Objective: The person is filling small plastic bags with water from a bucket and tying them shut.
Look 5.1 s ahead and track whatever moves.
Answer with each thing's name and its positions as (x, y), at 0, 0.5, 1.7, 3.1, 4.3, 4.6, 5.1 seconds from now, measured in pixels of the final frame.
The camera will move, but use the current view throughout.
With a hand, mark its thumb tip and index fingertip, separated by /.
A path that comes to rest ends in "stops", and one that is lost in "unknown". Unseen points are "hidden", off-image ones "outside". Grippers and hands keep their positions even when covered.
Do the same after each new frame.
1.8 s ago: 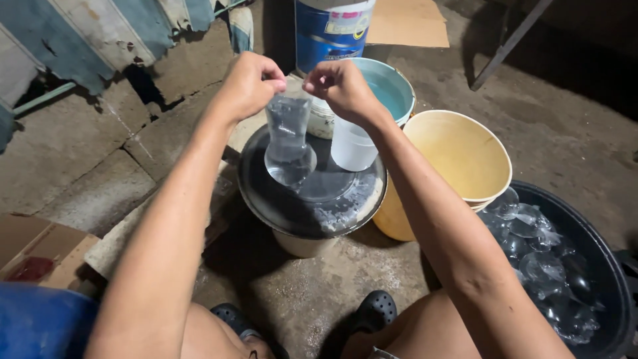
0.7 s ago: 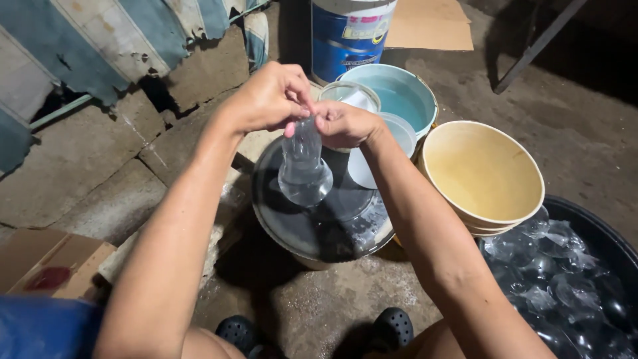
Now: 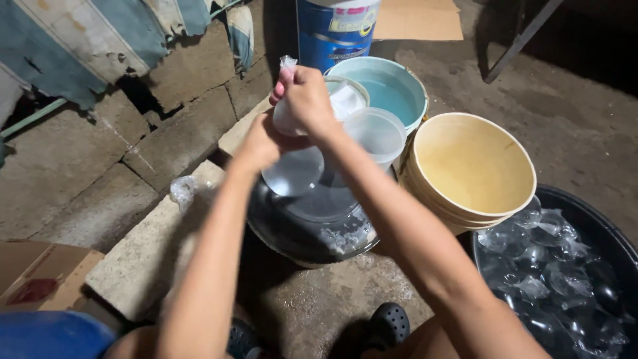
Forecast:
clear plastic bag of water: (293, 160) (294, 165) (295, 175) (301, 168) (296, 190) (285, 156) (294, 176)
left hand: (310, 143)/(304, 125) (300, 167)/(297, 126) (304, 180)/(305, 142) (299, 181)/(278, 150) (298, 187)/(304, 154) (302, 164)/(259, 145) (291, 144)/(282, 129)
right hand: (274, 74)/(275, 92) (276, 87)/(284, 99) (270, 85)/(279, 109) (272, 80)/(275, 100) (272, 100)/(283, 117) (287, 92)/(281, 116) (276, 108)/(270, 130)

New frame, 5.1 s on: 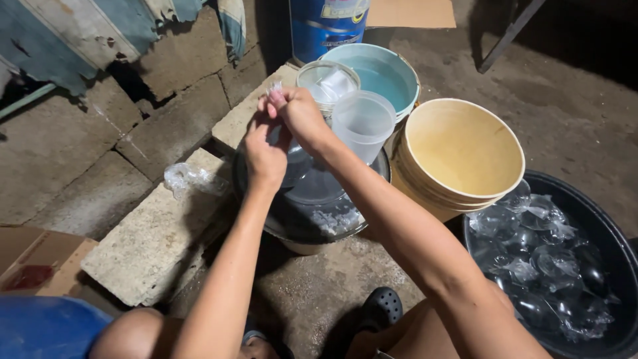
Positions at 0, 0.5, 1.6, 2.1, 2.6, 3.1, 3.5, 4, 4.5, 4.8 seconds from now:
clear plastic bag of water: (291, 158) (287, 163) (303, 161) (289, 166) (265, 152) (277, 161) (293, 161) (294, 159) (299, 157) (301, 155)
left hand: (288, 125)/(279, 109) (287, 145)/(280, 136) (297, 164)/(298, 158) (282, 136)/(282, 142) (285, 120)/(277, 118) (274, 127)/(275, 121) (284, 129)/(282, 121) (284, 128)/(281, 122) (287, 126)/(285, 117) (286, 125)/(288, 116)
right hand: (272, 88)/(267, 110) (300, 99)/(297, 104) (274, 148)/(266, 152) (278, 123)/(266, 123) (261, 150)/(269, 129) (281, 136)/(279, 129) (286, 117)/(285, 114) (290, 116)/(290, 119) (294, 120)/(294, 117) (295, 118)/(304, 104)

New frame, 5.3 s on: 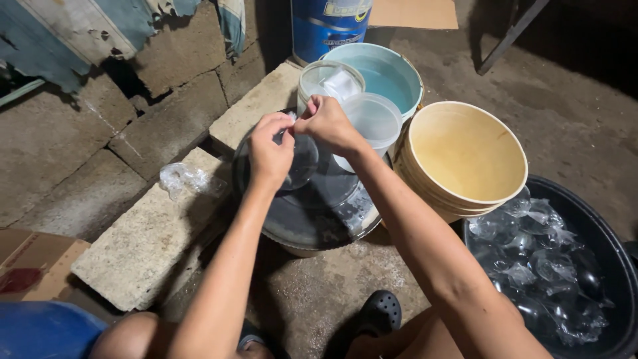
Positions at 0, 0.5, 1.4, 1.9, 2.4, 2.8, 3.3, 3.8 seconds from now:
clear plastic bag of water: (300, 162) (283, 167) (290, 168) (282, 165) (281, 164) (283, 164) (290, 171) (282, 153)
left hand: (289, 130)/(291, 121) (281, 132)/(281, 125) (280, 130)/(276, 114) (280, 124)/(269, 111) (276, 125)/(267, 114) (277, 125)/(276, 121) (282, 134)/(274, 133) (296, 153)/(270, 116)
right hand: (296, 128)/(313, 116) (288, 132)/(304, 121) (289, 130)/(310, 121) (287, 129)/(288, 125) (279, 131)/(278, 132) (285, 122)/(281, 123) (280, 108)/(279, 117) (284, 95)/(284, 102)

